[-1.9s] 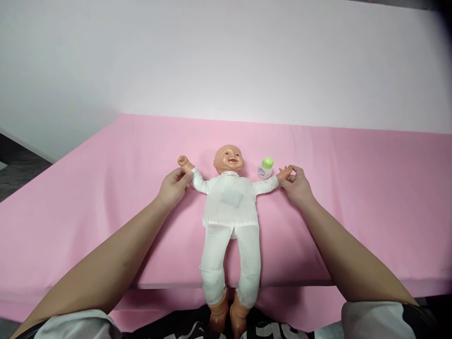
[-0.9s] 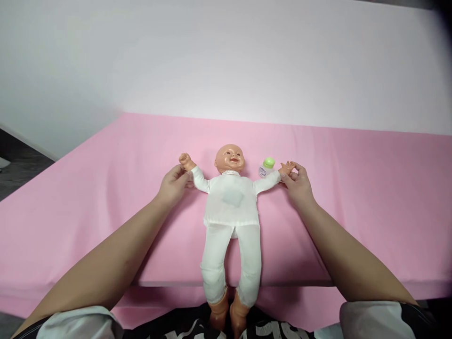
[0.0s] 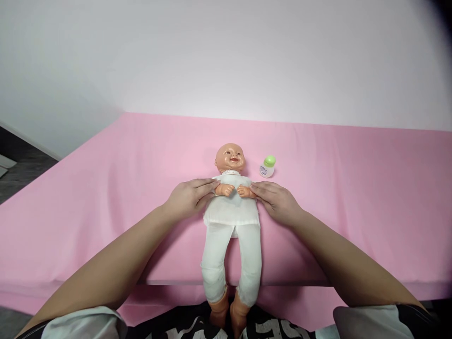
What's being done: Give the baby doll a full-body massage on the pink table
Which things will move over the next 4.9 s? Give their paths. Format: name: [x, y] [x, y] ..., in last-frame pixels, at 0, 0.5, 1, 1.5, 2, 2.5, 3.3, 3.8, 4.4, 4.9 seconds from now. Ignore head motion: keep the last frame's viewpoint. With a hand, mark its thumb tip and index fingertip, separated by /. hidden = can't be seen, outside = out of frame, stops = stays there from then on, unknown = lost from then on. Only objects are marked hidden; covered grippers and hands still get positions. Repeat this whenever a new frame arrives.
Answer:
left hand: [213, 194]/[221, 184] [215, 195]/[221, 186] [207, 187]/[208, 172] [191, 172]/[187, 167] [213, 193]/[221, 181] [201, 181]/[204, 168] [210, 191]/[218, 175] [210, 190]/[218, 175] [195, 175]/[194, 173] [215, 193]/[223, 179]
right hand: [259, 196]/[247, 188] [260, 197]/[247, 190] [266, 189]/[268, 167] [279, 177]/[282, 168] [258, 194]/[247, 184] [271, 179]/[275, 163] [262, 191]/[253, 178] [263, 188]/[258, 173] [279, 180]/[284, 169] [260, 192]/[251, 181]

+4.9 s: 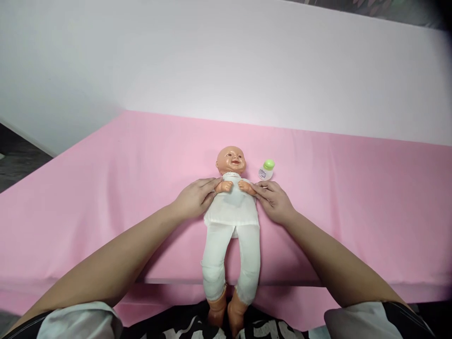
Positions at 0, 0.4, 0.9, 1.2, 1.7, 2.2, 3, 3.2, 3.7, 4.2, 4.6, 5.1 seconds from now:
left hand: [215, 193]/[224, 180] [217, 192]/[225, 178] [194, 175]/[190, 170] [199, 176]/[195, 166] [218, 197]/[226, 183] [190, 171]/[183, 162] [199, 222]/[216, 201] [217, 258]/[243, 246] [215, 208]/[233, 191] [227, 243]/[239, 222] [228, 267]/[244, 256] [230, 221]/[235, 203]
right hand: [259, 194]/[251, 183] [254, 192]/[246, 185] [279, 189]/[282, 172] [277, 184]/[282, 169] [254, 196]/[247, 186] [278, 178]/[285, 168] [277, 180]/[284, 174] [277, 180]/[285, 173] [262, 187]/[266, 171] [266, 183]/[273, 166] [279, 182]/[288, 173] [253, 192]/[246, 181]

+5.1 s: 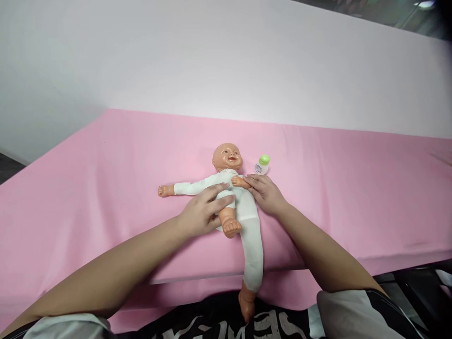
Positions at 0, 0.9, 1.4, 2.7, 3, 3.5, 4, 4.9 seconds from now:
left hand: [230, 218]/[234, 200] [230, 220]/[232, 200] [235, 238]/[241, 219] [237, 232]/[245, 231] [238, 239]/[246, 237] [225, 217]/[230, 201] [228, 231]/[236, 212] [214, 195]/[210, 175]
right hand: [250, 188]/[243, 178] [263, 178]/[268, 167] [264, 177]/[270, 163] [251, 188]/[246, 176] [270, 175]/[279, 161] [265, 177]/[275, 161] [258, 181]/[264, 165] [248, 191]/[241, 179]

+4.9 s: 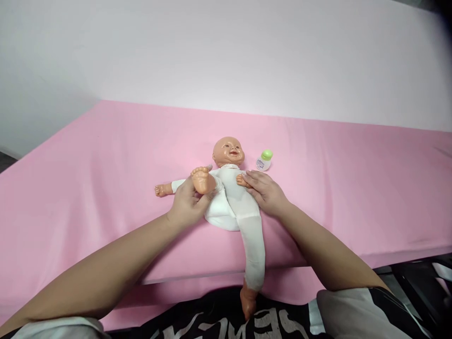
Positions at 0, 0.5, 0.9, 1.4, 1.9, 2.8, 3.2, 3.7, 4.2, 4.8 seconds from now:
left hand: [216, 192]/[211, 171] [244, 267]/[252, 259] [226, 205]/[225, 187] [237, 232]/[239, 213] [236, 241]/[244, 227] [241, 280]/[246, 266] [232, 217]/[233, 201] [236, 241]/[237, 222] [231, 242]/[242, 230] [236, 236]/[240, 216]

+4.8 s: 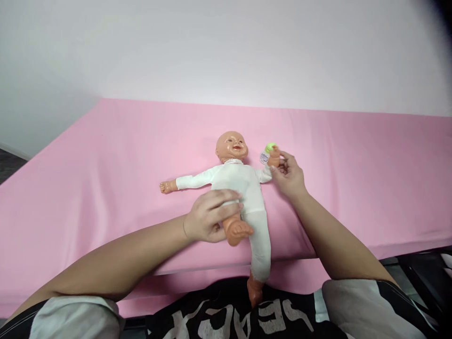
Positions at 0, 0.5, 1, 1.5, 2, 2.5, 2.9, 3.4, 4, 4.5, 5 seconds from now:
left hand: [242, 230]/[245, 210] [241, 309]/[259, 269] [230, 192]/[220, 172] [229, 187]/[208, 165] [228, 191]/[226, 170] [228, 192]/[239, 173] [223, 183]/[220, 160] [199, 161]/[196, 158] [225, 181]/[229, 164] [204, 164]/[200, 162] [204, 164]/[201, 156]
right hand: [271, 167]/[277, 152] [281, 167]/[291, 157] [278, 249]/[272, 231] [264, 285]/[242, 272] [260, 279]/[268, 271] [246, 220]/[242, 199] [256, 235]/[257, 214] unknown

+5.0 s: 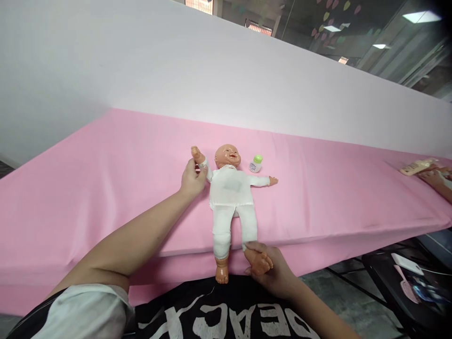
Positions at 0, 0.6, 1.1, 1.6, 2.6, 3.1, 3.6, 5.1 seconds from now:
left hand: [206, 167]/[203, 161] [223, 183]/[227, 170] [206, 167]/[199, 155] [215, 173]/[213, 155] [208, 168]/[202, 153] [210, 168]/[200, 152] [223, 183]/[229, 169] [224, 182]/[228, 169]
right hand: [247, 271]/[246, 247] [241, 202]/[243, 187] [253, 233]/[256, 213] [252, 265]/[252, 245] [255, 213]/[262, 199] [247, 265]/[245, 251] [248, 205]/[255, 191] [250, 227]/[257, 208]

